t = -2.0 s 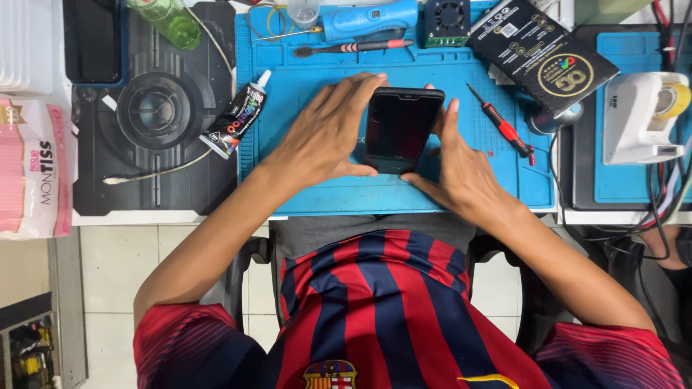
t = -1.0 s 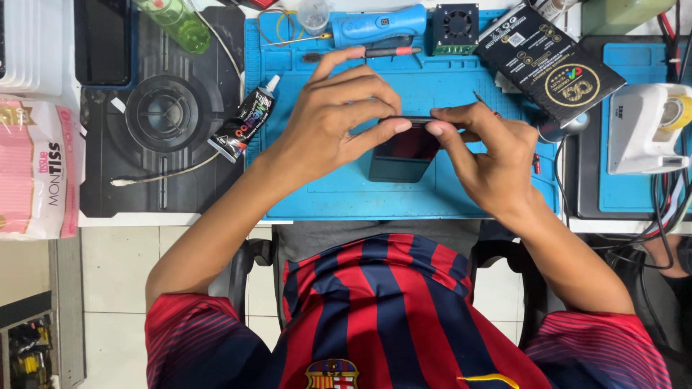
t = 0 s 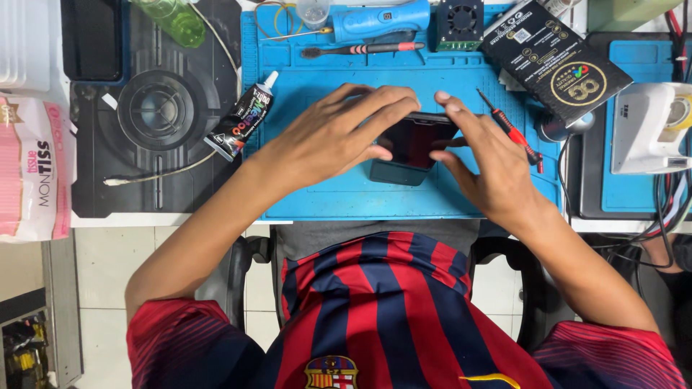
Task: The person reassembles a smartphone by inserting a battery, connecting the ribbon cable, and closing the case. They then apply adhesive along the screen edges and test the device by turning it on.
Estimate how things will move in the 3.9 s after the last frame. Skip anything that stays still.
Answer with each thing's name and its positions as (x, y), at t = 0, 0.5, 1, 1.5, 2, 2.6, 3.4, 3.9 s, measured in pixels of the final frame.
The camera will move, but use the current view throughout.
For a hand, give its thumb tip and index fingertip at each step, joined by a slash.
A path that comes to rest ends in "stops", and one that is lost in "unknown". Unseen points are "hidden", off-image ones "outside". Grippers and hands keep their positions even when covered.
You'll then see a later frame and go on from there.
black smartphone with notch: (411, 147) (410, 142) (404, 139) (403, 136) (400, 144) (395, 144) stops
left hand: (384, 162)/(415, 102) (379, 190)/(408, 91) (373, 190)/(396, 92) (372, 180)/(396, 90) (372, 102)/(387, 83) (363, 83)/(378, 76) (400, 83)/(397, 74) (402, 64)/(390, 75)
right hand: (433, 151)/(451, 103) (410, 187)/(464, 123) (408, 187)/(462, 94) (415, 182)/(447, 91) (437, 150)/(404, 121) (438, 141)/(366, 142) (445, 135)/(360, 145) (442, 146)/(362, 135)

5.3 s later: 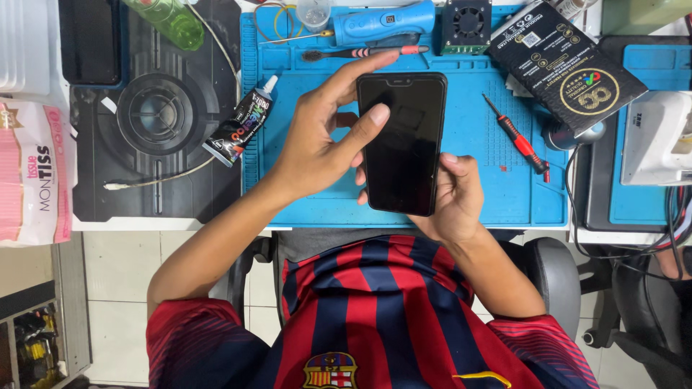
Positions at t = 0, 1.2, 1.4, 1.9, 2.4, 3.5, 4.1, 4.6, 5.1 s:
black smartphone with notch: (401, 144) (403, 147) (402, 146) (411, 135) (413, 146) (402, 122) (393, 114) (392, 107) (392, 107)
left hand: (385, 113)/(391, 57) (384, 121)/(380, 56) (385, 123)/(374, 49) (415, 211)/(374, 72) (401, 232)/(392, 86) (416, 192)/(358, 64) (371, 172)/(342, 69) (370, 167)/(336, 65) (373, 166)/(335, 67)
right hand: (449, 147)/(373, 134) (445, 149)/(372, 134) (451, 156)/(380, 137) (434, 166)/(410, 116) (422, 192)/(461, 94) (417, 185)/(432, 92) (417, 134)/(434, 77) (408, 148)/(437, 75) (404, 153)/(438, 77)

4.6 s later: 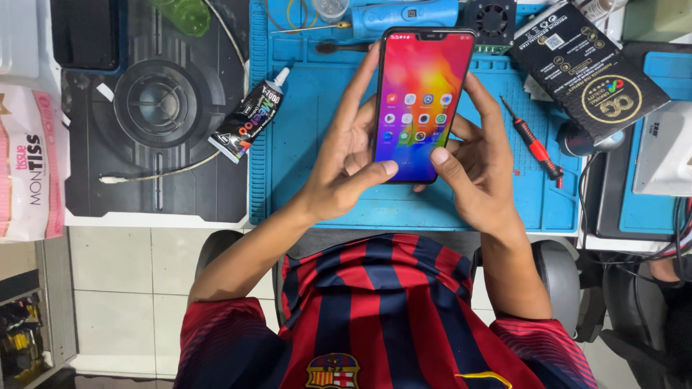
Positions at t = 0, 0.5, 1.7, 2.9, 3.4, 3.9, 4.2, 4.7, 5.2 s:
black smartphone with notch: (419, 106) (420, 106) (418, 107) (380, 124) (371, 155) (435, 116) (434, 116) (435, 114) (420, 108)
left hand: (394, 168)/(364, 57) (398, 167)/(364, 59) (396, 171)/(361, 64) (402, 158)/(351, 62) (447, 157)/(431, 53) (336, 2)/outside (436, 146)/(414, 76) (443, 146)/(406, 40) (404, 121)/(396, 92)
right hand: (432, 149)/(468, 73) (427, 154)/(469, 76) (422, 165)/(468, 79) (412, 173)/(411, 139) (409, 171)/(402, 155) (469, 165)/(463, 146) (461, 163)/(455, 144) (460, 159)/(449, 137) (457, 159)/(450, 148)

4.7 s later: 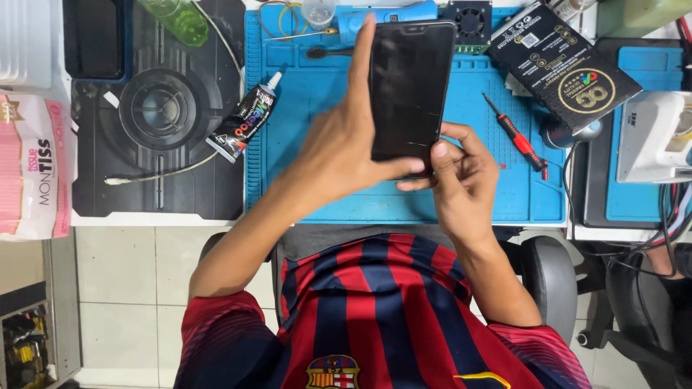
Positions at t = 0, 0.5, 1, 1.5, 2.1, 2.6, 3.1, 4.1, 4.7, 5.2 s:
black smartphone with notch: (410, 99) (397, 96) (389, 98) (393, 143) (395, 123) (375, 170) (395, 143) stops
black glue tube: (242, 122) (242, 122) (242, 122) (242, 122) (226, 120) (315, 96) (397, 128) (387, 98) (361, 95) (323, 84)
small white tube cap: (275, 80) (275, 80) (275, 80) (275, 80) hidden hidden (436, 168) (434, 136) (413, 128) (382, 122)
left hand: (414, 123)/(371, 24) (378, 103)/(371, 78) (331, 75)/(346, 87) (378, 172)/(382, 130) (370, 156)/(373, 128) (376, 156)/(373, 138) (426, 158)/(441, 139) (421, 120)/(437, 108) (398, 114)/(413, 101) (359, 102)/(372, 88)
right hand: (438, 143)/(428, 124) (435, 143)/(428, 134) (434, 142)/(442, 109) (416, 79)/(410, 65) (257, 118)/(234, 104) (329, 132)/(321, 68) (668, 204)/outside outside outside outside

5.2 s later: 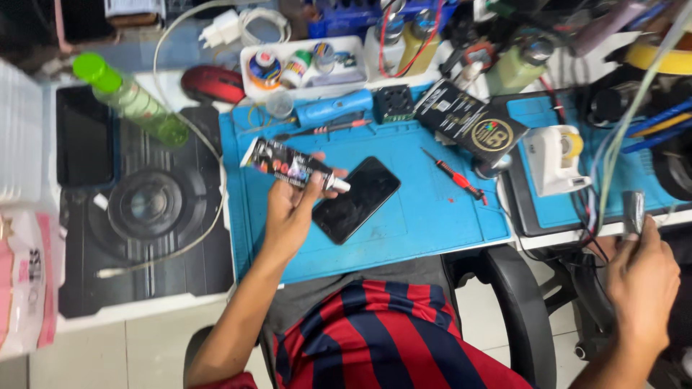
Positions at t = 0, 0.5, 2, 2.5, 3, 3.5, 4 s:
black glue tube: (289, 164) (314, 165) (320, 176) (323, 183) (322, 175) (322, 177) (319, 157)
small white tube cap: (341, 185) (345, 202) (332, 222) (336, 218) (327, 201) (329, 203) hidden
left hand: (319, 173)/(327, 161) (328, 178)/(325, 159) (318, 145)/(328, 141) (316, 159)/(318, 152) (320, 156)/(320, 152) (321, 166)/(323, 156) (340, 157)/(337, 135)
right hand: (631, 235)/(645, 227) (610, 216)/(618, 207) (330, 150)/(322, 132) (330, 158)/(324, 145) (341, 150)/(338, 147) (339, 159)/(338, 142) (355, 153)/(347, 144)

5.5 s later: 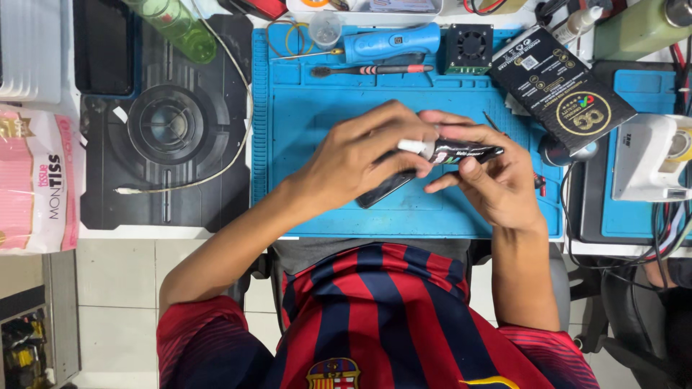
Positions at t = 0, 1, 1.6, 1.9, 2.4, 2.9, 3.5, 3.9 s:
black smartphone with notch: (391, 184) (411, 152) (407, 144) (401, 95) (329, 73) (333, 73) (365, 46) (367, 29)
black glue tube: (463, 152) (516, 158) (506, 180) (506, 196) (488, 200) (493, 205) (512, 198) (510, 191)
small white tube cap: (411, 146) (333, 117) (333, 117) (333, 117) hidden hidden hidden hidden
left hand: (422, 169)/(423, 131) (415, 182)/(391, 133) (414, 151)/(395, 114) (423, 150)/(373, 58) (400, 135)/(274, 77) (401, 140)/(275, 90) (411, 114)/(340, 41) (414, 103)/(343, 32)
right hand: (466, 162)/(447, 134) (519, 168)/(509, 133) (515, 190)/(496, 159) (507, 211)/(500, 180) (467, 213)/(505, 174) (475, 209)/(511, 182) (485, 191)/(516, 159) (484, 176)/(512, 155)

